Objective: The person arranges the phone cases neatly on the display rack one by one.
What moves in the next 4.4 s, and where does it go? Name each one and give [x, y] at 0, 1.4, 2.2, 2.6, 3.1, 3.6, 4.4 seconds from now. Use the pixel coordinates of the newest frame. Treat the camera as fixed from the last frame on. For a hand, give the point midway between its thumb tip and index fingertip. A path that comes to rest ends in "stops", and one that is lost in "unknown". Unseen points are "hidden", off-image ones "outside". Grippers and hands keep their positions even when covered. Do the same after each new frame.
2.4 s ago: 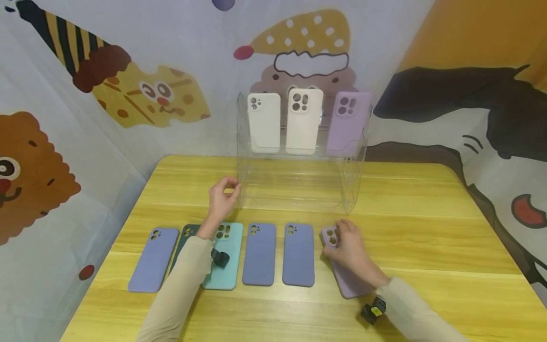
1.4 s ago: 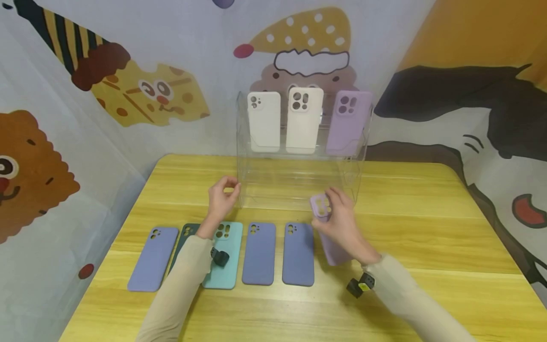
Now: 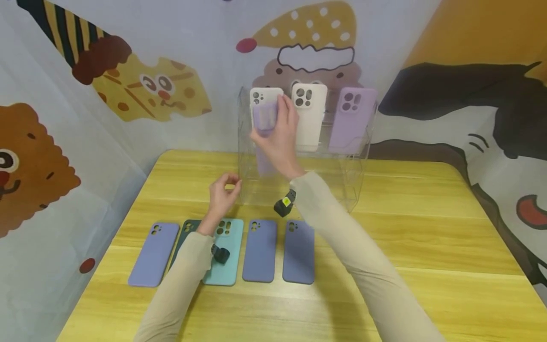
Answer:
right hand: [267, 113] [262, 126] [263, 128] [271, 140] [282, 165] [290, 193] [299, 220]

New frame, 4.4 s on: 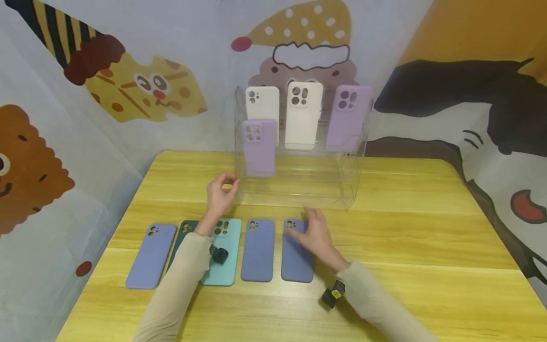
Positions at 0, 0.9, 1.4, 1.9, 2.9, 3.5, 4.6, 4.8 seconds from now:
periwinkle blue phone case: [297, 251] [297, 250] [301, 250] [308, 249] [304, 201] [295, 149] stops
right hand: [297, 219] [290, 233] [292, 233] [295, 231] [296, 178] [293, 126] [292, 130] [292, 131]

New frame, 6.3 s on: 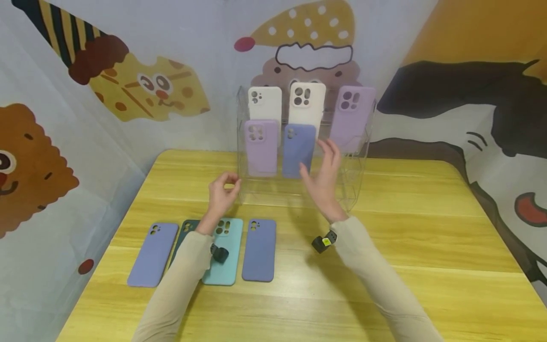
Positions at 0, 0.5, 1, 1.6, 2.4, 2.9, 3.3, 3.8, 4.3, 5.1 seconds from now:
periwinkle blue phone case: [153, 255] [153, 255] [153, 255] [153, 255] [153, 255] [153, 255] [156, 254] [157, 254] [157, 253] [160, 243]
left hand: [239, 180] [239, 180] [240, 180] [239, 180] [199, 198] [163, 221] [159, 233] [161, 237] [161, 236] [165, 223]
right hand: [312, 151] [336, 163] [361, 168] stops

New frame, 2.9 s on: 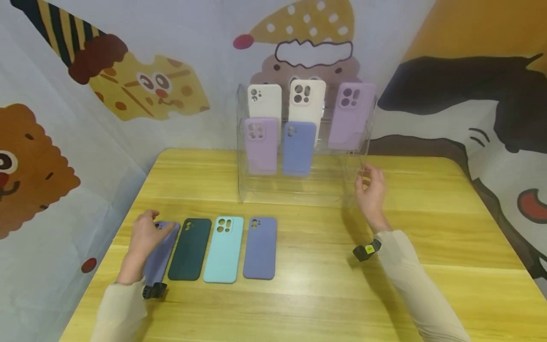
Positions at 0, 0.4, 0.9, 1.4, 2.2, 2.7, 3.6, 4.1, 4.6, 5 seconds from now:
periwinkle blue phone case: [158, 253] [157, 253] [159, 253] [159, 252] [161, 242] [183, 223] [220, 206] [238, 200] [273, 184] [309, 167]
left hand: [164, 220] [161, 232] [162, 236] [163, 234] [166, 222] [186, 203] [228, 188] [247, 181] [281, 166] [316, 148]

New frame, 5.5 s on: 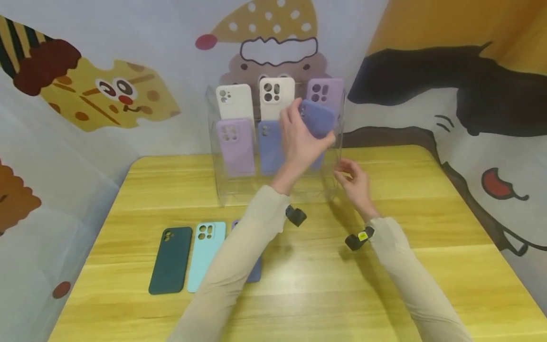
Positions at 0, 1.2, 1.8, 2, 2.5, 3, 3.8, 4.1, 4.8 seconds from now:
periwinkle blue phone case: [315, 136] [319, 146] stops
left hand: [318, 115] [323, 129] [321, 128] [320, 124] [301, 131] [276, 147] [227, 186] [204, 200] [179, 229]

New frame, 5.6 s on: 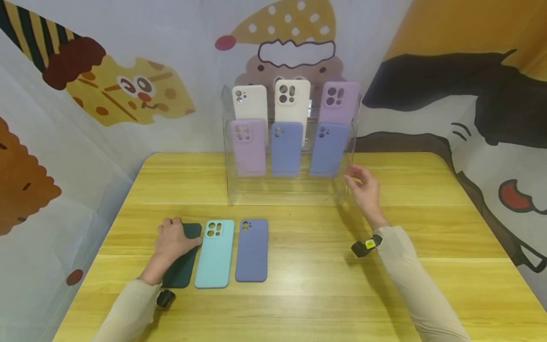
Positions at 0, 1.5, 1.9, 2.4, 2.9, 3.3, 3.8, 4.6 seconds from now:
dark green phone case: [181, 255] [230, 211] [245, 183] [253, 163] [253, 169] [255, 175] [256, 178] [257, 179]
left hand: [188, 232] [236, 187] [247, 159] [253, 144] [252, 152] [256, 159] [259, 161] [260, 164]

